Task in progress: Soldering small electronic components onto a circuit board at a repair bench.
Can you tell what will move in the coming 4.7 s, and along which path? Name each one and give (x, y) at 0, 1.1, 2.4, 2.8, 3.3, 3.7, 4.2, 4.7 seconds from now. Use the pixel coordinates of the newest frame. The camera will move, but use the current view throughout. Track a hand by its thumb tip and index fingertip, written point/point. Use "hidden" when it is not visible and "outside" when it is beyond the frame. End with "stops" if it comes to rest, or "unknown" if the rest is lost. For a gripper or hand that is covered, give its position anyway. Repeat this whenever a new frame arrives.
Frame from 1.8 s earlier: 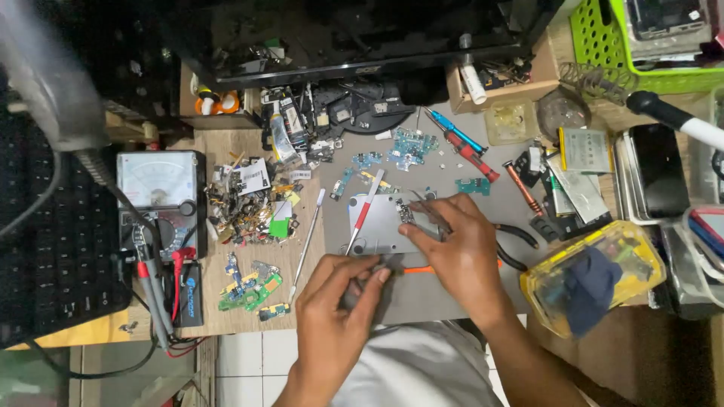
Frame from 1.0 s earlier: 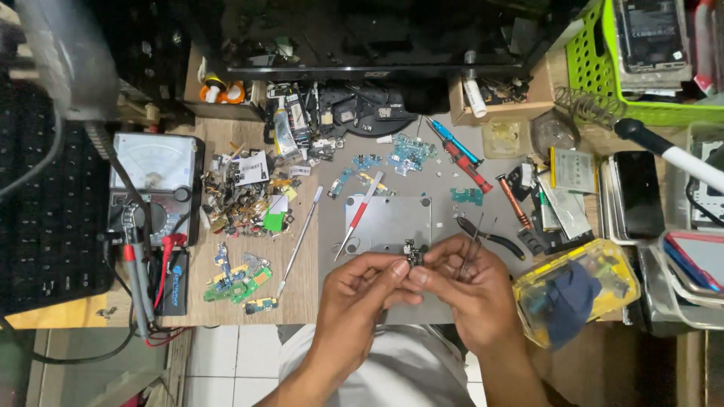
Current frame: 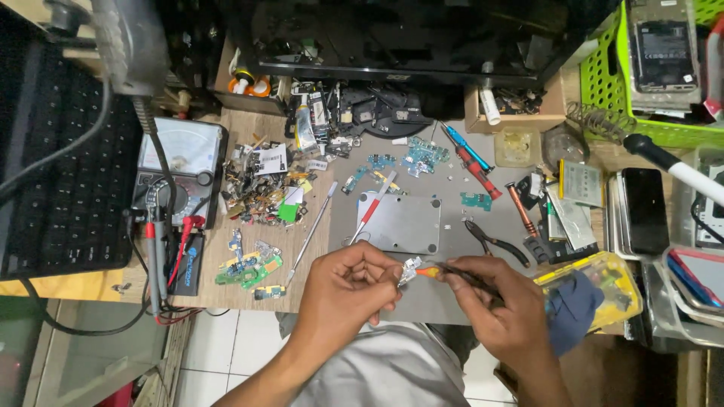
small black circuit board: (409, 270) (409, 274) (411, 290) (413, 289) (413, 289) (416, 292) stops
long metal tweezers: (473, 283) (550, 283) (511, 310) (509, 309) (509, 310) (518, 304) stops
left hand: (400, 275)/(401, 277) (397, 282)/(397, 282) (405, 297)/(398, 294) (400, 301)/(399, 295) (399, 302)/(402, 295) (403, 305)/(405, 301) stops
right hand: (454, 279)/(453, 267) (532, 285)/(531, 275) (471, 309)/(462, 306) (467, 307)/(456, 301) (465, 307)/(457, 304) (473, 305)/(464, 297) stops

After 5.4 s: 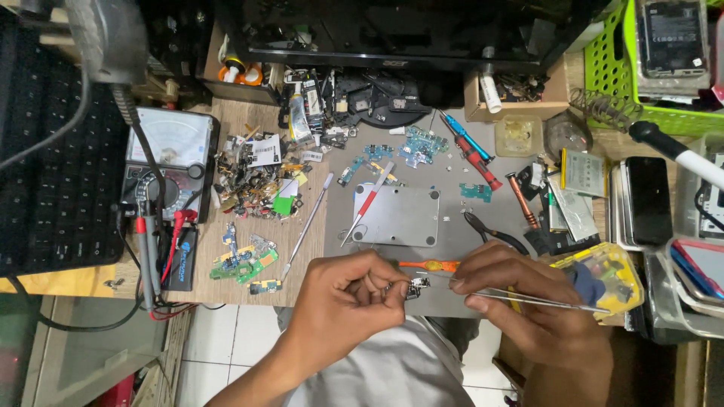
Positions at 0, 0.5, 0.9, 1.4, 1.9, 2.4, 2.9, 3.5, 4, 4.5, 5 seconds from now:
small black circuit board: (416, 287) (414, 284) (398, 258) (388, 235) (377, 234) (383, 223) (395, 222) (387, 217) (381, 220) (384, 224) (384, 225)
long metal tweezers: (518, 298) (527, 297) (583, 279) (603, 192) (526, 180) (531, 165) (520, 186) stops
white and black soldering iron: (679, 153) (679, 153) (679, 153) (679, 153) (679, 153) (679, 153) (689, 164) (650, 273) (520, 274) (515, 263) (511, 254)
left hand: (405, 294)/(405, 296) (399, 292)/(401, 290) (387, 265)/(390, 263) (381, 250)/(377, 242) (370, 248)/(367, 242) (374, 235)/(370, 230) (390, 235)/(382, 228) (392, 245)/(376, 196) (391, 236)/(374, 206) (390, 240)/(383, 212) (384, 241)/(385, 209)
right hand: (474, 299)/(464, 294) (480, 300)/(471, 290) (543, 273)/(546, 263) (589, 170)/(577, 167) (529, 208)/(521, 175) (531, 197)/(525, 174) (671, 154)/(704, 138) (663, 297)/(670, 266) (501, 263)/(504, 253) (488, 257)/(498, 241) (481, 244)/(484, 235)

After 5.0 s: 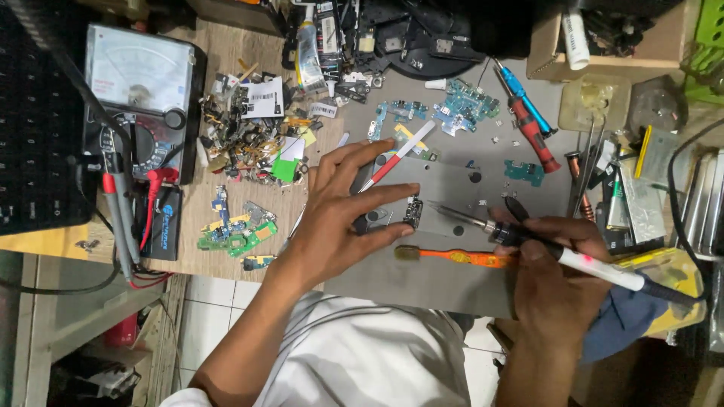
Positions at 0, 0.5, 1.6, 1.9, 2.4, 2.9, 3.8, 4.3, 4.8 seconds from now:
small black circuit board: (413, 211) (413, 214) (424, 205) (425, 210) (432, 214) (441, 210) (431, 196) stops
white and black soldering iron: (560, 254) (563, 252) (565, 246) (566, 248) (577, 251) (582, 253) (570, 246) (565, 244) (562, 246)
left hand: (411, 230)/(416, 190) (407, 228)/(421, 194) (419, 220)/(411, 208) (416, 216)/(412, 212) (419, 217)/(418, 201) (431, 219)/(427, 212) (426, 212)/(431, 188) stops
right hand: (527, 241)/(534, 232) (527, 239)/(536, 235) (534, 232)/(540, 226) (533, 236)/(540, 232) (548, 236)/(553, 233) (556, 242)/(559, 236) (542, 231)/(548, 222) (536, 233)/(540, 222) (530, 232)/(539, 224)

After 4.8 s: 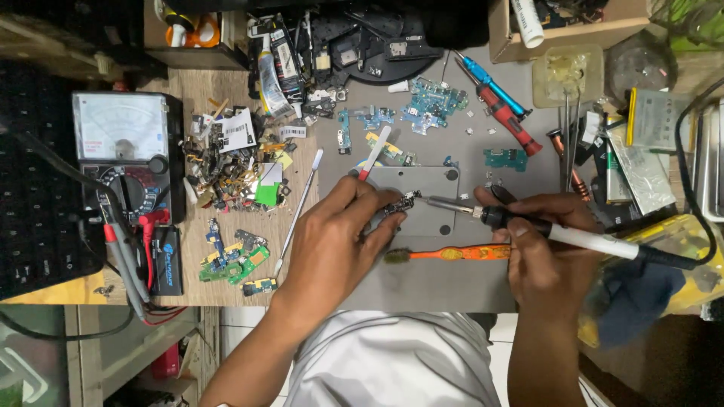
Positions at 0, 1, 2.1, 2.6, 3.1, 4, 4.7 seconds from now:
right hand: (512, 221)/(518, 213) (503, 220)/(510, 213) (504, 212)/(511, 207) (507, 211)/(511, 208) (509, 211)/(508, 207) (509, 208)/(509, 206) (523, 209)/(522, 207)

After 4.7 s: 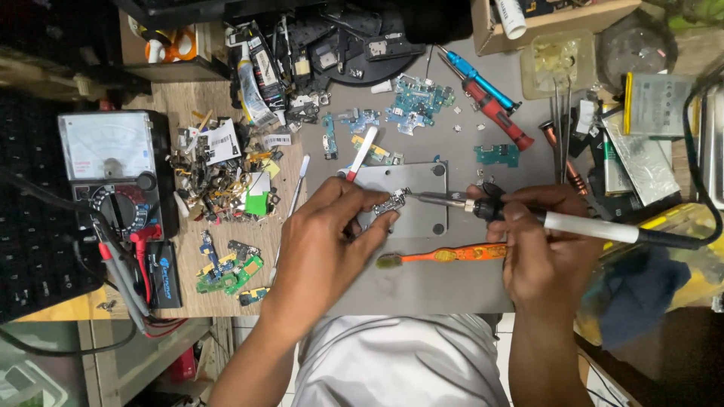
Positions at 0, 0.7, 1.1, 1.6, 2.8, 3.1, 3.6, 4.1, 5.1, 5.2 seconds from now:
small black circuit board: (390, 202) (390, 204) (390, 203) (390, 203) (390, 204) (390, 205) (390, 204) (391, 204) (380, 216) (379, 219)
white and black soldering iron: (545, 219) (540, 218) (539, 216) (540, 217) (539, 217) (541, 217) (542, 217) (542, 217) (560, 258) (562, 267)
left hand: (389, 217)/(387, 197) (390, 217)/(388, 198) (389, 218)/(387, 199) (391, 218)/(387, 199) (391, 218)/(387, 199) (389, 218)/(387, 199) (390, 218)/(386, 199) (390, 217)/(386, 198) (389, 227)/(370, 217) (389, 230)/(370, 222)
right hand: (514, 208)/(512, 206) (509, 204)/(510, 202) (507, 200)/(509, 201) (507, 204)/(510, 201) (509, 202)/(510, 199) (511, 205)/(512, 203) (510, 204)/(511, 200) (509, 204)/(511, 200) (514, 242)/(531, 226) (520, 248)/(534, 238)

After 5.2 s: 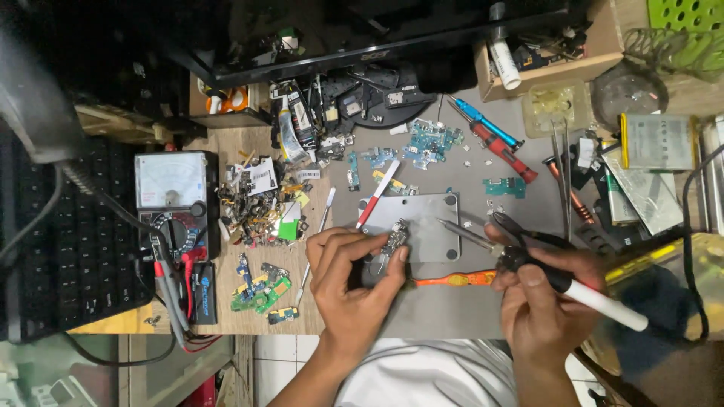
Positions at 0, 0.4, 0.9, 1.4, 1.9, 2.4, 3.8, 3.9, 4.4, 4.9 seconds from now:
small black circuit board: (395, 239) (421, 285) (430, 275) (432, 281) (443, 297) (441, 297) (400, 236) (401, 236) (398, 242) (401, 243)
white and black soldering iron: (566, 285) (553, 300) (533, 298) (520, 285) (528, 278) (515, 268) (511, 299) (520, 298) (534, 294) (530, 294)
left hand: (404, 248)/(387, 241) (431, 295)/(409, 293) (438, 286)/(417, 281) (434, 297)/(416, 290) (416, 294)/(416, 260) (448, 325)/(431, 276) (413, 247)/(391, 228) (412, 245)/(390, 230) (418, 255)/(387, 232) (409, 261)/(390, 228)
right hand: (525, 267)/(538, 258) (537, 293)/(533, 264) (463, 296)/(501, 262) (450, 286)/(484, 257) (455, 299)/(484, 253) (448, 294)/(474, 241) (472, 283)/(478, 265) (481, 281)/(489, 264) (496, 276)/(510, 260) (492, 277)/(508, 258)

